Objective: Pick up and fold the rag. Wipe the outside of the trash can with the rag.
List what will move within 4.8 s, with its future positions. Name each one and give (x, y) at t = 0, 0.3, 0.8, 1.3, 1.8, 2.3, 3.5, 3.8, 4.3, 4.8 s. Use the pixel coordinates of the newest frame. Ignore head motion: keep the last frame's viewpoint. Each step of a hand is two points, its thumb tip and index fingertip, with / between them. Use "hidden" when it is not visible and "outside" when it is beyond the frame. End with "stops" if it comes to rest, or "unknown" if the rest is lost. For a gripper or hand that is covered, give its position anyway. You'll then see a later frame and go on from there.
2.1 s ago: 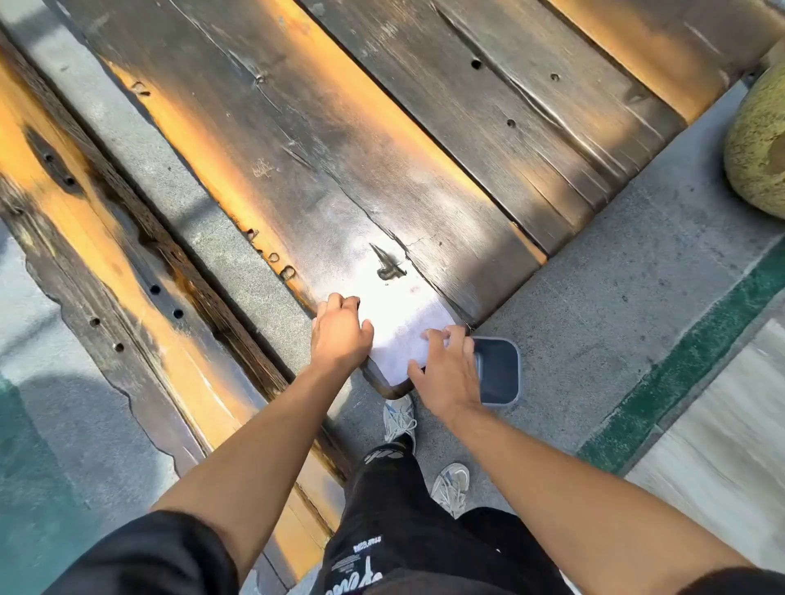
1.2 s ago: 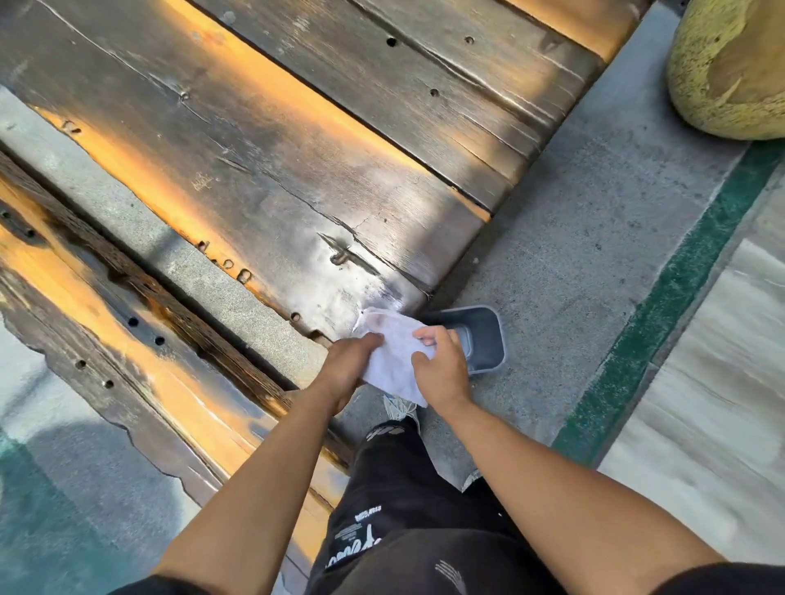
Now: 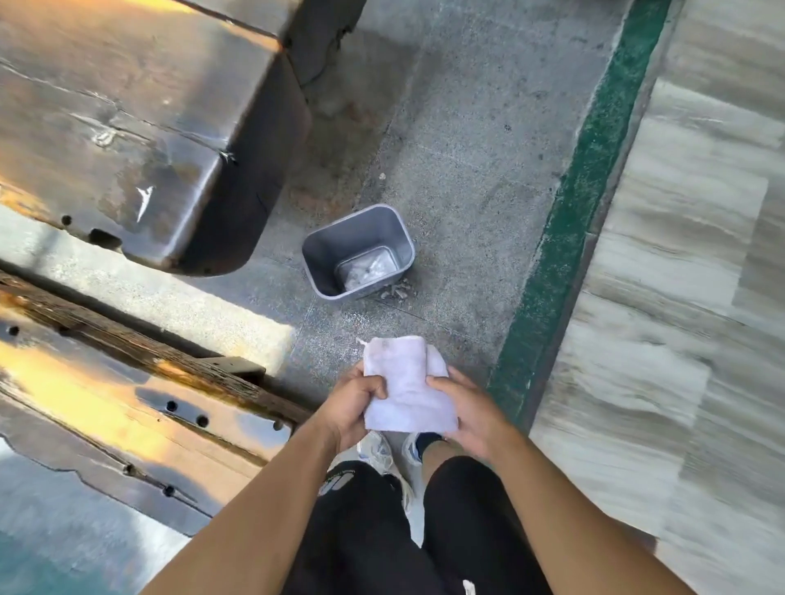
white rag: (406, 385) (393, 374) (381, 348) (408, 311) (435, 295) (448, 295) (394, 311) (386, 307) (385, 307) (430, 315)
gray plastic trash can: (358, 253) (358, 253) (358, 253) (358, 253) (358, 253) (362, 263) (378, 319) (379, 321) (371, 317) (373, 317)
left hand: (383, 402)/(398, 376) (379, 391)/(392, 367) (384, 338)/(392, 343) (401, 296)/(419, 305) (420, 290)/(424, 294) (397, 274)/(387, 279) (368, 278)/(379, 284) (367, 285)/(376, 292) (356, 285)/(367, 288) (347, 289)/(356, 293)
right hand: (425, 384)/(421, 371) (406, 371)/(407, 348) (379, 359)/(374, 347) (399, 313)/(409, 296) (425, 289)/(428, 276) (439, 290)/(439, 277) (393, 301)/(387, 298) (382, 301)/(382, 301) (377, 308)/(377, 300) (430, 309)/(428, 304)

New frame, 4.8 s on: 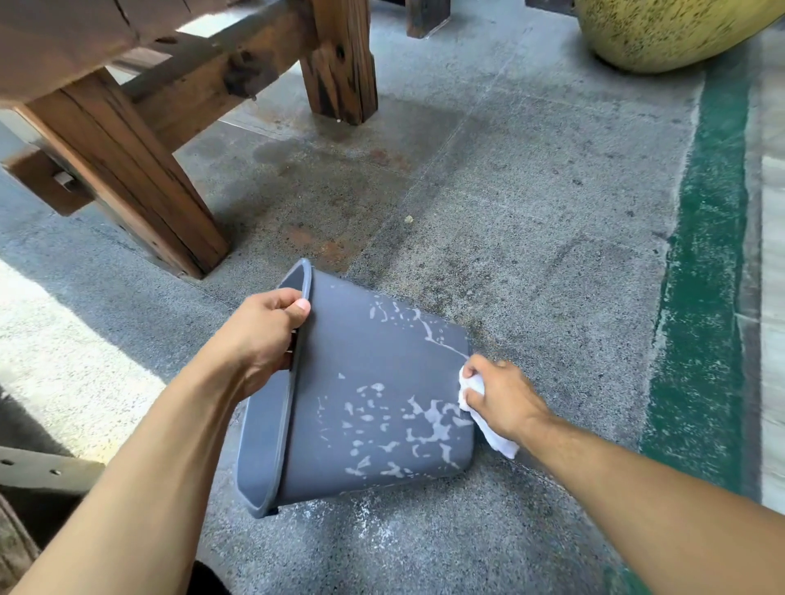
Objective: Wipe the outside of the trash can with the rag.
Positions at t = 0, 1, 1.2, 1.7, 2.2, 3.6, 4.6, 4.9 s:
white rag: (481, 409) (359, 326) (403, 344) (521, 416) (383, 316) (477, 293) (446, 307) (489, 324)
gray plastic trash can: (358, 390) (365, 418) (357, 411) (371, 418) (369, 433) (386, 409) (368, 368) (375, 363)
left hand: (308, 304)/(323, 313) (327, 274)/(348, 307) (310, 272)/(330, 312) (318, 285)/(333, 310) (345, 292)/(363, 303) (337, 318)/(361, 318) (302, 301)/(335, 313) (283, 283)/(326, 309)
right hand: (480, 396)/(477, 385) (350, 344)/(354, 308) (398, 366)/(407, 326) (511, 398)/(511, 383) (377, 325)/(382, 275) (468, 299)/(471, 258) (446, 307)/(460, 302) (488, 293)/(493, 300)

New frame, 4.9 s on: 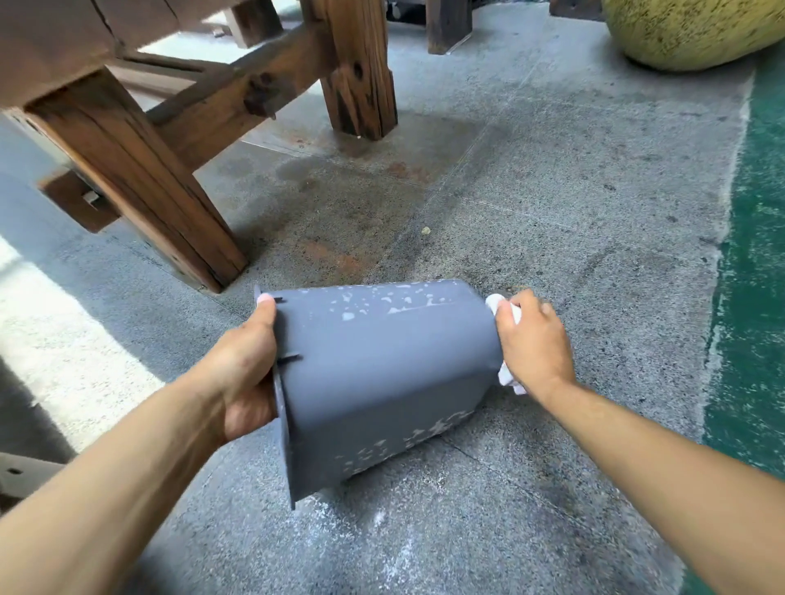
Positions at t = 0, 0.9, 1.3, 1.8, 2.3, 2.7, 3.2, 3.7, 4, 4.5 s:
white rag: (504, 339) (303, 355) (384, 324) (541, 393) (345, 338) (369, 332) (529, 431) (438, 387) (318, 407) (470, 418)
gray plastic trash can: (378, 380) (429, 385) (372, 402) (397, 409) (371, 439) (377, 421) (384, 424) (379, 451) (403, 440) (375, 434)
left hand: (270, 292)/(318, 320) (271, 279)/(355, 328) (263, 288)/(323, 317) (274, 300)/(321, 333) (293, 302)/(358, 324) (287, 313)/(325, 342) (333, 353)/(345, 376) (308, 353)/(348, 365) (295, 351)/(336, 373) (309, 343)/(353, 373)
right hand: (501, 304)/(509, 313) (299, 357)/(298, 343) (388, 323)/(389, 314) (537, 348)/(534, 351) (332, 344)/(317, 318) (374, 321)/(376, 320) (518, 386)/(522, 406) (408, 332)/(406, 338) (302, 387)/(313, 375) (476, 382)/(476, 378)

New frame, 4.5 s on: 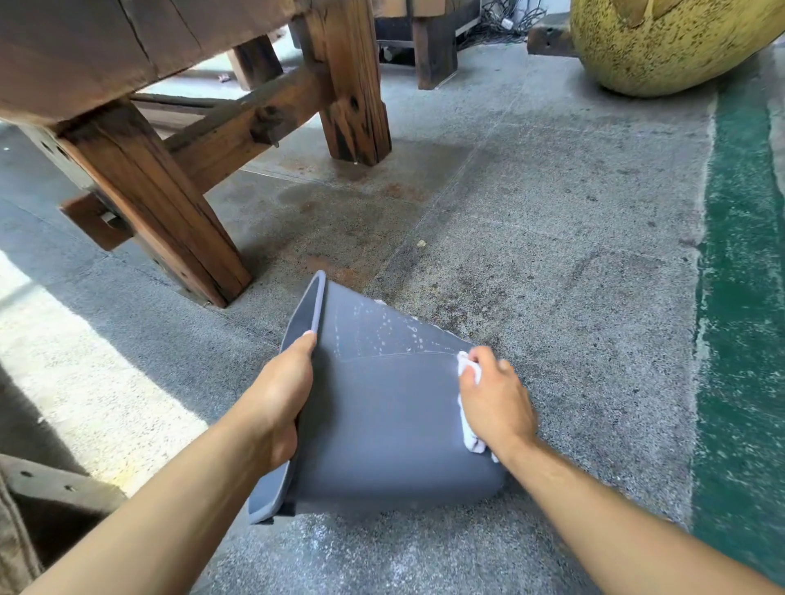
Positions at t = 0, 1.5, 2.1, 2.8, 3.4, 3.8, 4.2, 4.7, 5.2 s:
white rag: (469, 402) (406, 360) (451, 352) (485, 382) (345, 325) (340, 304) (411, 350) (531, 404) (383, 325)
gray plastic trash can: (378, 411) (370, 432) (392, 446) (391, 460) (387, 474) (375, 445) (403, 441) (397, 414) (390, 405)
left hand: (315, 326)/(356, 357) (286, 316)/(321, 351) (300, 314)/(355, 351) (283, 309)/(336, 343) (309, 322)/(343, 337) (290, 276)/(366, 302) (287, 308)/(321, 336) (292, 294)/(322, 322) (316, 291)/(359, 317)
right hand: (473, 368)/(472, 365) (401, 321)/(402, 328) (444, 315)/(440, 309) (488, 385)/(485, 378) (338, 334)/(334, 318) (329, 322)/(321, 301) (412, 326)/(407, 336) (552, 362)/(539, 385) (358, 302)/(351, 307)

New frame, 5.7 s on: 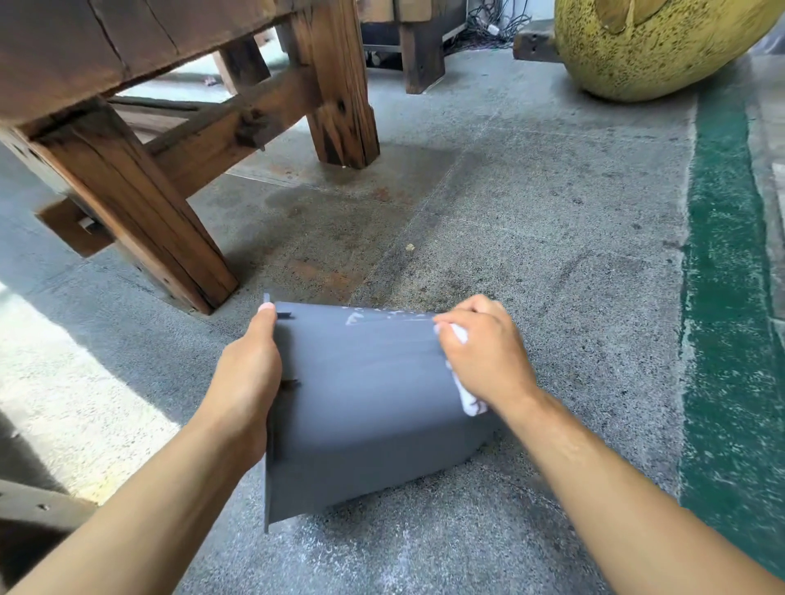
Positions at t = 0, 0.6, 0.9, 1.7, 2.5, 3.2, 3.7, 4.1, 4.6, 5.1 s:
white rag: (461, 372) (436, 339) (332, 372) (531, 372) (359, 386) (487, 391) (333, 377) (474, 388) (488, 386) (463, 366)
gray plastic trash can: (372, 405) (376, 429) (394, 453) (391, 471) (374, 412) (379, 408) (386, 414) (370, 417) (371, 423) (371, 438)
left hand: (275, 297)/(303, 330) (275, 291)/(300, 321) (295, 315)/(326, 343) (275, 333)/(317, 386) (311, 359)/(356, 372) (315, 339)/(358, 370) (292, 329)/(365, 368) (292, 365)/(334, 383) (278, 381)/(313, 394) (283, 341)/(322, 366)
right hand: (442, 322)/(434, 325) (426, 292)/(415, 294) (312, 317)/(310, 333) (530, 320)/(522, 338) (359, 379)/(355, 376) (487, 354)/(480, 353) (332, 361)/(325, 354) (476, 358)/(468, 365) (478, 350)/(470, 349) (448, 327)/(441, 327)

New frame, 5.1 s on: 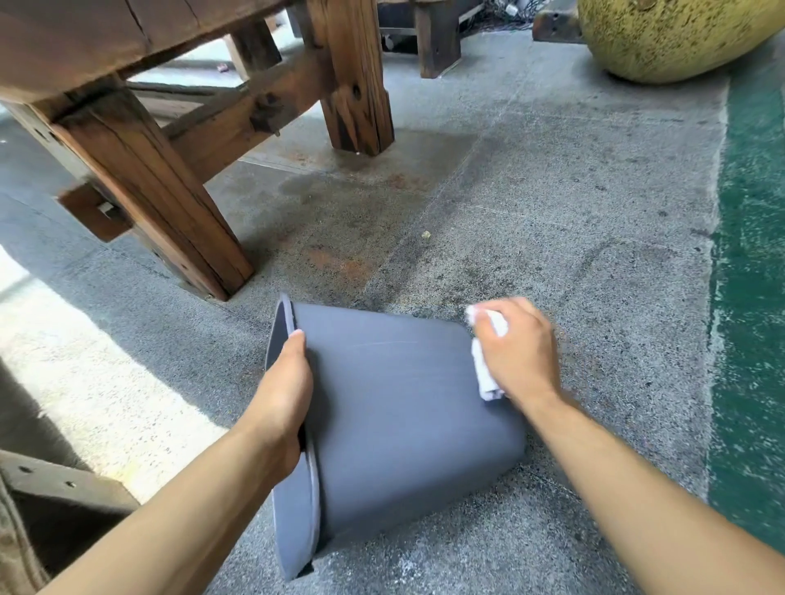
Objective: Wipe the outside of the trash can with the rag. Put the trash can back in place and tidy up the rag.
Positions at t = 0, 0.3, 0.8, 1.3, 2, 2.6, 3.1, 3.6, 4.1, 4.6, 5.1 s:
white rag: (486, 353) (502, 382) (523, 420) (485, 407) (449, 435) (438, 400) (415, 376) (429, 437) outside hidden hidden
gray plastic trash can: (392, 423) (397, 429) (396, 415) (388, 372) (364, 305) (363, 300) (350, 290) stops
left hand: (306, 325)/(343, 351) (316, 304)/(371, 338) (367, 338)/(371, 354) (382, 335)/(400, 305) (402, 328)/(435, 300) (263, 291)/(241, 278) (240, 307)/(258, 289) (388, 430)/(398, 462) outside unknown
right hand: (471, 313)/(463, 313) (330, 331)/(333, 327) (518, 369)/(513, 366) (459, 356)/(450, 338) (409, 403)/(419, 353) (408, 333)/(422, 307) (386, 315)/(401, 295) (416, 402)/(409, 412) (468, 583)/outside unknown

